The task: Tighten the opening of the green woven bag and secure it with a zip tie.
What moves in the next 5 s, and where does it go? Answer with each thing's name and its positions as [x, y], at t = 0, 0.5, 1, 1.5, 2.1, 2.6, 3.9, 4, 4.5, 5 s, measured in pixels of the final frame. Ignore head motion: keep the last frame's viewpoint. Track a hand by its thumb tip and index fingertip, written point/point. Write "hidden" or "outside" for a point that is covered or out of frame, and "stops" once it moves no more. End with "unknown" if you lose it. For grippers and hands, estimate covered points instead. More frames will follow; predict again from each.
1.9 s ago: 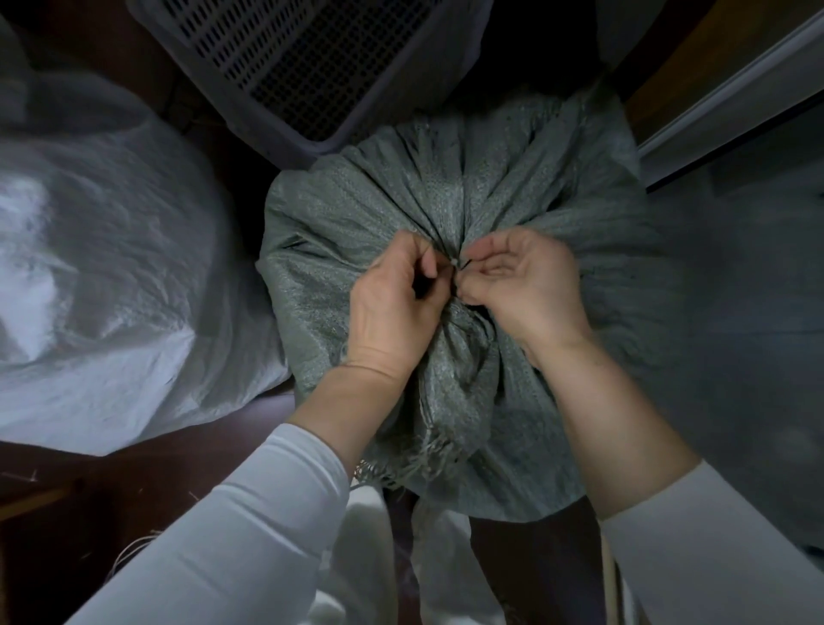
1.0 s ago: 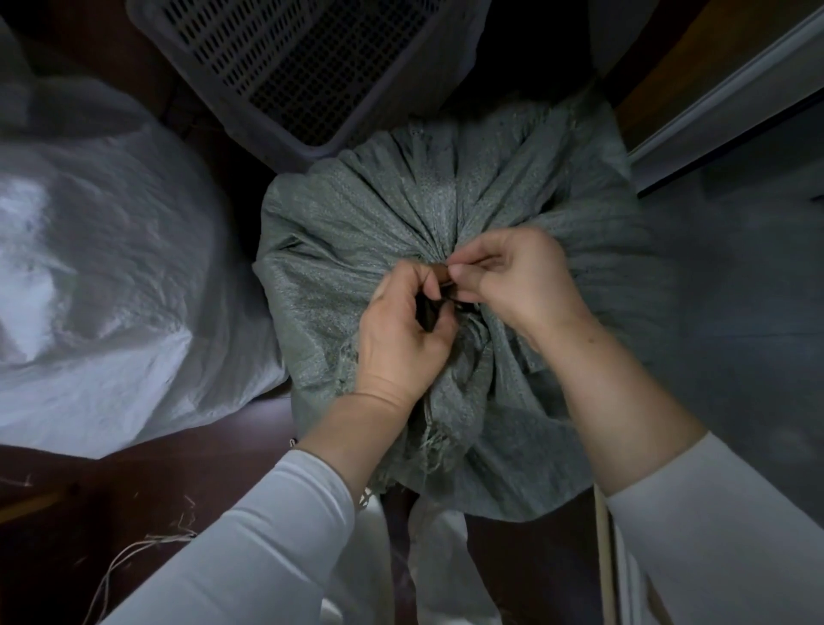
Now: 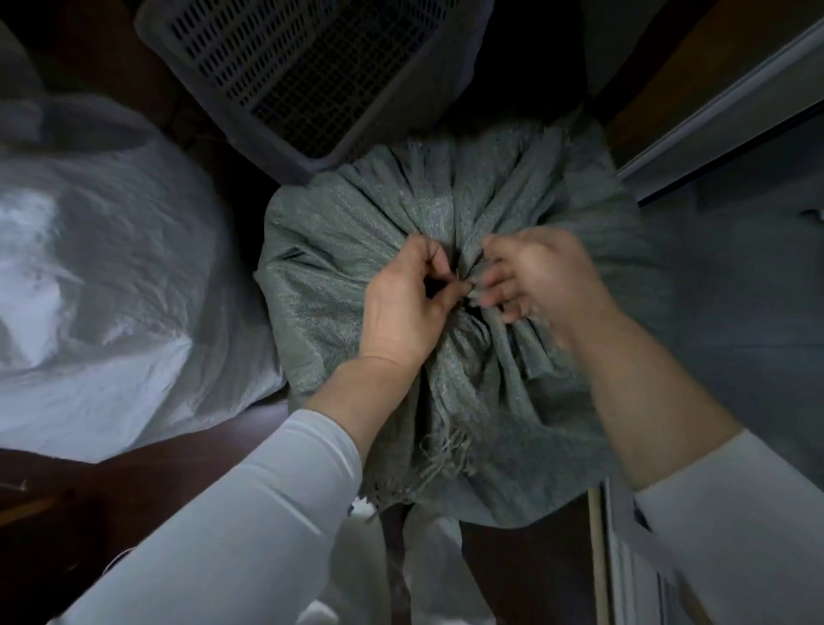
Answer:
green woven bag: [463, 312] [464, 311] [471, 314] [470, 317] [473, 320] stops
white zip tie: [469, 286] [463, 296] [461, 280] [461, 276] [451, 295] [445, 298] [438, 298] [437, 299] [448, 306] [443, 316]
left hand: [466, 283]/[444, 275] [455, 293]/[444, 275] [463, 277]/[429, 252] [457, 292]/[414, 266] [453, 293]/[404, 266] [465, 309]/[419, 280] [446, 308]/[392, 260] [445, 306]/[391, 258] [451, 308]/[399, 267] [438, 319]/[417, 272]
right hand: [480, 243]/[481, 260] [460, 293]/[469, 310] [466, 280]/[475, 302] [462, 226]/[464, 254] [465, 315]/[459, 314] [464, 306]/[468, 323] [445, 315]/[459, 322] [455, 318]/[456, 324] [469, 327]/[458, 340] [450, 330]/[447, 349]

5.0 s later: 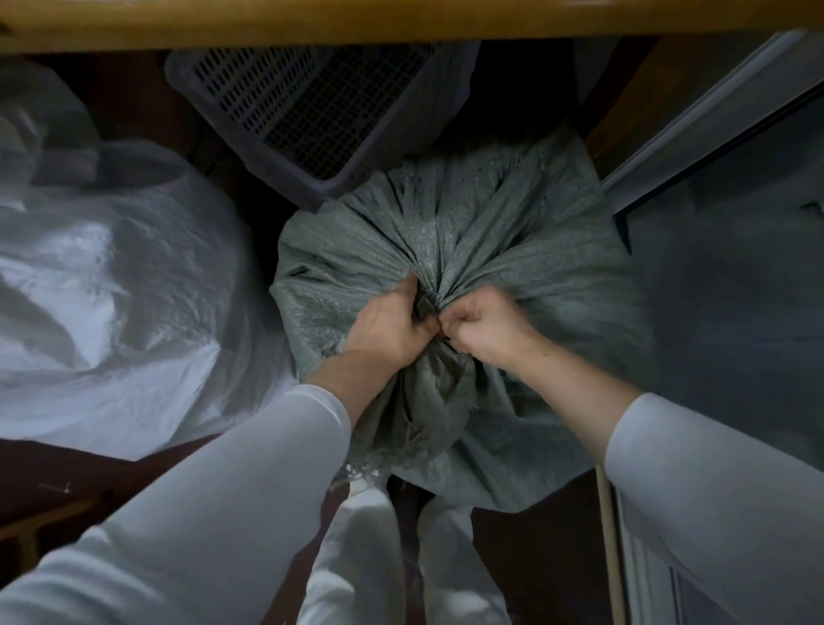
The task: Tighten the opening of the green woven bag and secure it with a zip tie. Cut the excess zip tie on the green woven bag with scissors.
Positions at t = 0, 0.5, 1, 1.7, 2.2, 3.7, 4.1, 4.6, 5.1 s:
green woven bag: [463, 320] [463, 314] [462, 316] [460, 316] [461, 318] [439, 344] stops
black-handled scissors: hidden hidden hidden hidden hidden outside outside outside [489, 86]
white zip tie: [438, 313] [428, 305] [420, 289] [420, 320] [430, 324] hidden hidden hidden hidden
left hand: [434, 317]/[415, 276] [415, 304]/[399, 265] [413, 317]/[383, 284] [426, 304]/[397, 279] [430, 313]/[411, 304] outside outside outside [480, 87]/[498, 94]
right hand: [445, 326]/[441, 341] [441, 321]/[431, 328] [436, 310]/[425, 314] [416, 337]/[410, 322] [426, 341]/[432, 339] outside outside outside [487, 180]/[488, 186]

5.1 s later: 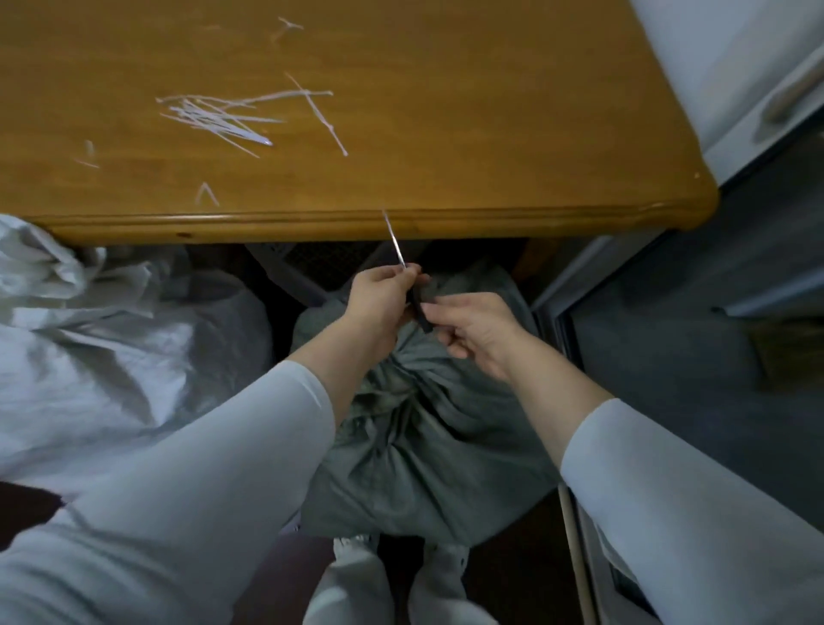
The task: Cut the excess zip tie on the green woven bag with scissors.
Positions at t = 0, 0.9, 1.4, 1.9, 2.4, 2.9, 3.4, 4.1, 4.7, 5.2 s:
green woven bag: [431, 412] [418, 388] stops
black-handled scissors: [409, 281] [443, 398] [426, 392] [421, 393] [423, 393] [416, 399] [415, 397] [412, 393] [409, 396] [400, 391]
left hand: [412, 272]/[422, 273] [393, 374]/[380, 385] [388, 382]/[377, 381] [391, 383]/[371, 381] [394, 384]/[372, 378] [391, 394]/[384, 382] [390, 388]/[375, 375] [387, 387]/[378, 372] stops
right hand: [416, 312]/[418, 314] [434, 407]/[451, 436] [416, 394]/[437, 421] [414, 409]/[436, 413] [421, 413]/[440, 420] [397, 413]/[424, 427] [414, 414]/[434, 424] [412, 411]/[431, 418] [402, 414]/[421, 423] [398, 409]/[414, 419]

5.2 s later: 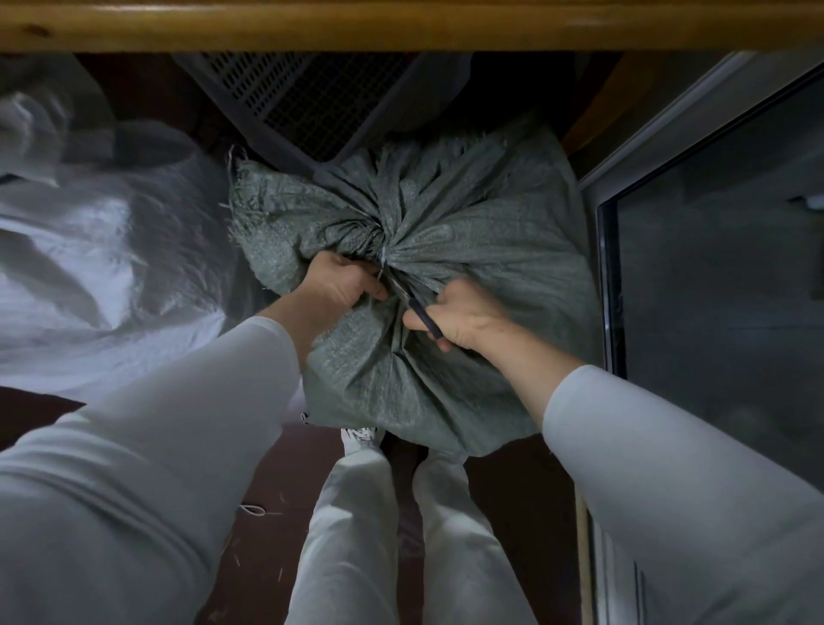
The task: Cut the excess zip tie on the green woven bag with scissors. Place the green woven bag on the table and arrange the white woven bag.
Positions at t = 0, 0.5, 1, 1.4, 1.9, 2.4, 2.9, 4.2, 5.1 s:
green woven bag: [431, 286] [430, 285] [434, 287] [424, 306] [424, 306] [424, 306] [424, 306] [424, 306] [456, 318]
black-handled scissors: [411, 302] [402, 308] [409, 312] [469, 292] outside outside outside outside outside
left hand: [388, 297]/[381, 273] [385, 298]/[377, 272] [389, 313]/[382, 297] [387, 287]/[383, 289] outside outside outside [392, 277]/[390, 144] [402, 268]/[410, 173]
right hand: [407, 323]/[428, 337] [371, 317]/[410, 338] [378, 331]/[419, 352] [443, 328]/[472, 335] outside/[450, 8] outside outside [470, 317]/[530, 208] [520, 299]/[547, 280]

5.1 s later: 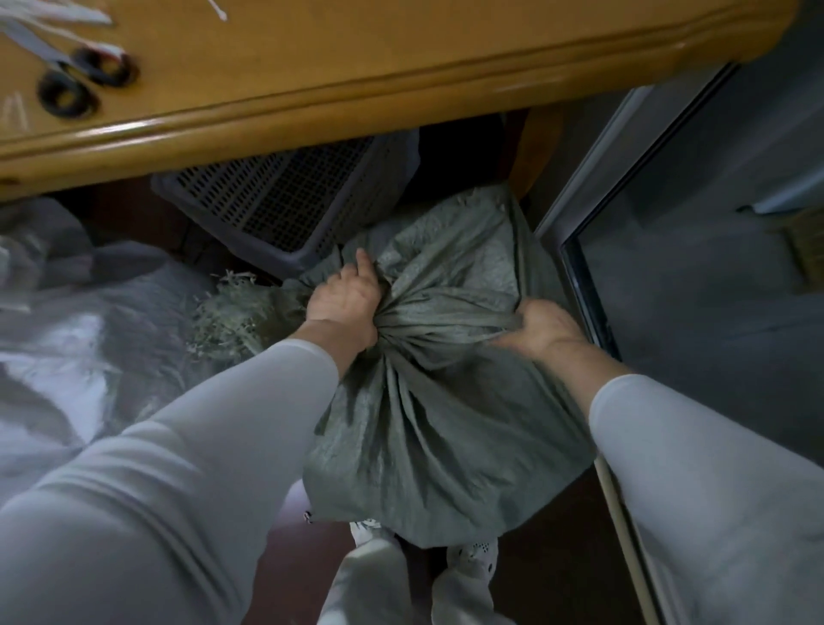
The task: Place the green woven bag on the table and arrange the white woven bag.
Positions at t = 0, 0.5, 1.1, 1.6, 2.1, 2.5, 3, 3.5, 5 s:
green woven bag: [438, 374] [474, 423] outside hidden hidden hidden hidden hidden hidden
left hand: [366, 331]/[358, 243] [385, 357]/[395, 283] unknown
right hand: [487, 340]/[512, 318] [606, 365]/[602, 357] unknown

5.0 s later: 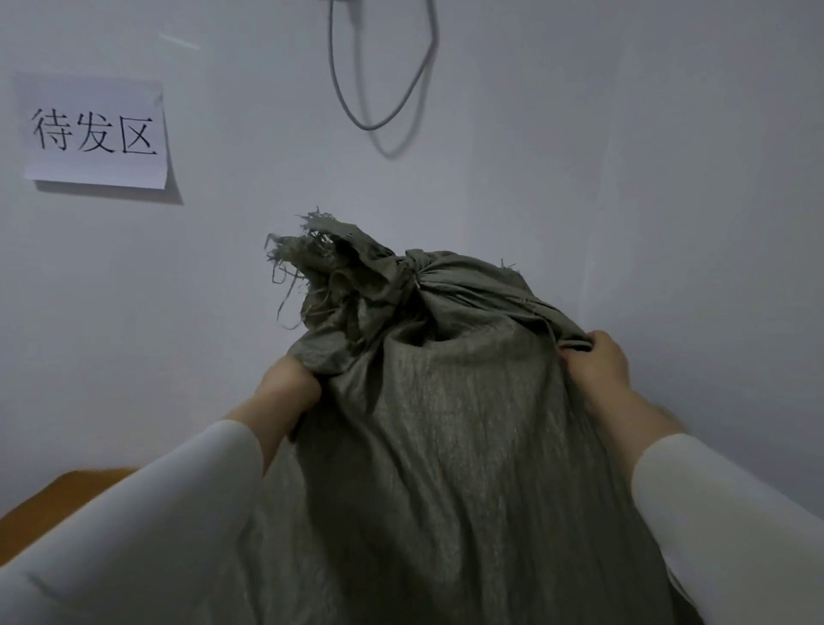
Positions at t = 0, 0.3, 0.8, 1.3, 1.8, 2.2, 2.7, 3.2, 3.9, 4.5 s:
green woven bag: [444, 445] [447, 419] [498, 427] [491, 478] [480, 519] [467, 539] [467, 517] outside stops
left hand: [306, 382]/[303, 379] [280, 340]/[291, 340] [342, 326]/[345, 329] [387, 352]/[337, 351] [365, 428]/[305, 410] [341, 459]/[305, 418] outside/[118, 624] outside unknown
right hand: [561, 345]/[573, 343] [599, 318]/[604, 309] [641, 320]/[653, 309] [515, 352]/[577, 318] [496, 412]/[538, 368] [471, 463]/[509, 408] outside/[239, 584] outside unknown

